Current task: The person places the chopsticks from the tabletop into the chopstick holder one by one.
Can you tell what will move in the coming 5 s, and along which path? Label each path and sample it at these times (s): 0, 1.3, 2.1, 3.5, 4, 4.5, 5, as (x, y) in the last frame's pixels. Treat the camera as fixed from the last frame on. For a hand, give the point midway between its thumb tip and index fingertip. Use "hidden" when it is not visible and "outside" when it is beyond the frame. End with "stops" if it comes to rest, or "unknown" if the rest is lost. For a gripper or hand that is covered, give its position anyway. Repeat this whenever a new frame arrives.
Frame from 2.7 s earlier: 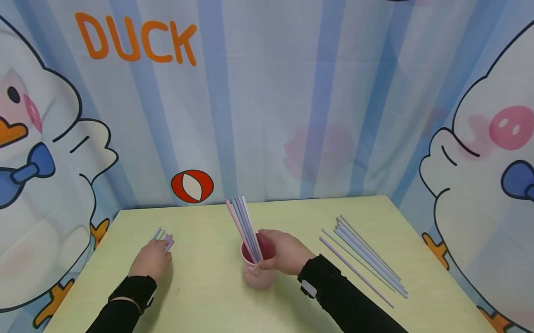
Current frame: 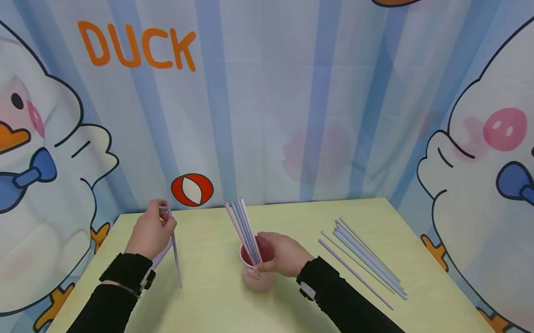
purple straw: (174, 245) (221, 211) (234, 228) (240, 234) stops
purple straw: (141, 284) (141, 284) (141, 284) (141, 284) (141, 284) (141, 284) (170, 255)
left hand: (176, 209) (214, 187) (229, 208) (194, 237) (167, 253) (169, 258) (173, 259)

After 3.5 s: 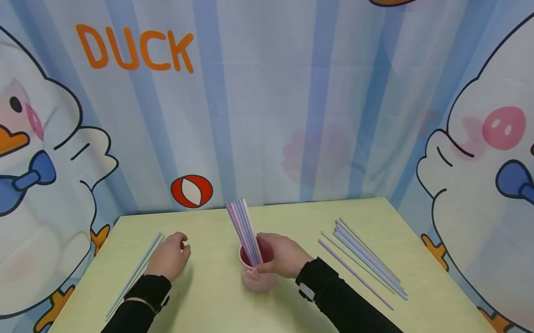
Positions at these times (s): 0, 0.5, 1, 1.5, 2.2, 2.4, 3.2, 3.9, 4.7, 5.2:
purple straw: (166, 250) (166, 250) (166, 250) (169, 256) (180, 259) (181, 256) (179, 231) (207, 207) (231, 225) (236, 232)
left hand: (194, 238) (167, 254) (169, 259) (173, 260) (180, 255) (183, 252) (182, 206) (201, 185) (225, 200) (232, 214)

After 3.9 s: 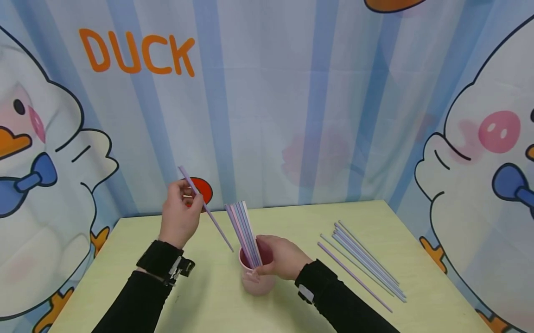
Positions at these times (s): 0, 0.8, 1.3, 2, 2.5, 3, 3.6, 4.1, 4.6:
purple straw: (207, 209) (231, 226) (236, 234) (235, 237) stops
purple straw: hidden (140, 286) (140, 286) (140, 286) (140, 286) (140, 286) (140, 286) (168, 254) (176, 262)
left hand: (201, 187) (224, 202) (232, 216) (232, 222) (205, 233) (173, 248) (165, 255) (169, 258) (176, 257)

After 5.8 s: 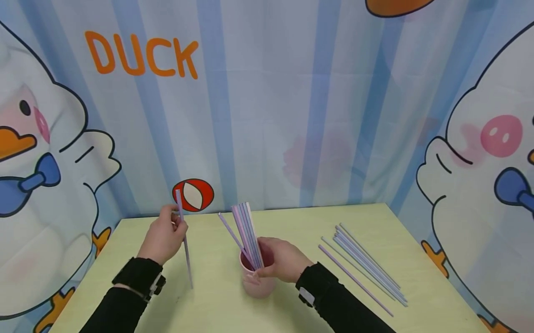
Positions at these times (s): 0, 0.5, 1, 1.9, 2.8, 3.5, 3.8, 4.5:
purple straw: (185, 240) (201, 216) (219, 217) (232, 234) (237, 239) stops
left hand: (188, 211) (199, 194) (212, 194) (228, 216) (234, 227) (186, 242) (170, 248) (164, 257)

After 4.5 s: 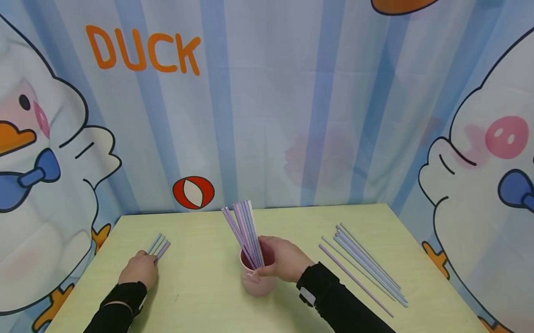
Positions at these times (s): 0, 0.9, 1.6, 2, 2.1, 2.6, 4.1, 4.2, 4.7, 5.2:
purple straw: (163, 252) (173, 261) (164, 252) (179, 235) (181, 224) (202, 209) (233, 233) (233, 234) (235, 238) (236, 239)
left hand: (164, 255) (174, 256) (177, 229) (180, 206) (183, 201) (198, 188) (228, 216) (229, 218) (231, 222) (231, 225)

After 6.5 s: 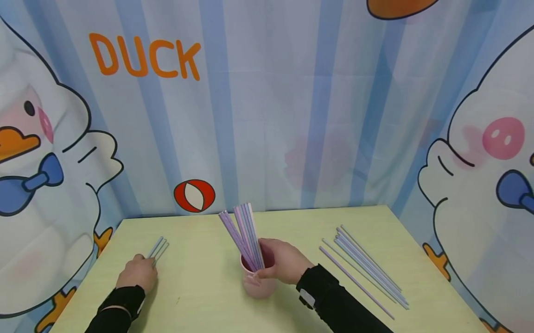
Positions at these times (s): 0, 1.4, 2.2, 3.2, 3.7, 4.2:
pale green straw: (162, 252) (179, 256) (188, 239) (221, 222) (227, 232) (232, 241)
left hand: (162, 257) (182, 250) (188, 210) (213, 198) (222, 212) (228, 225)

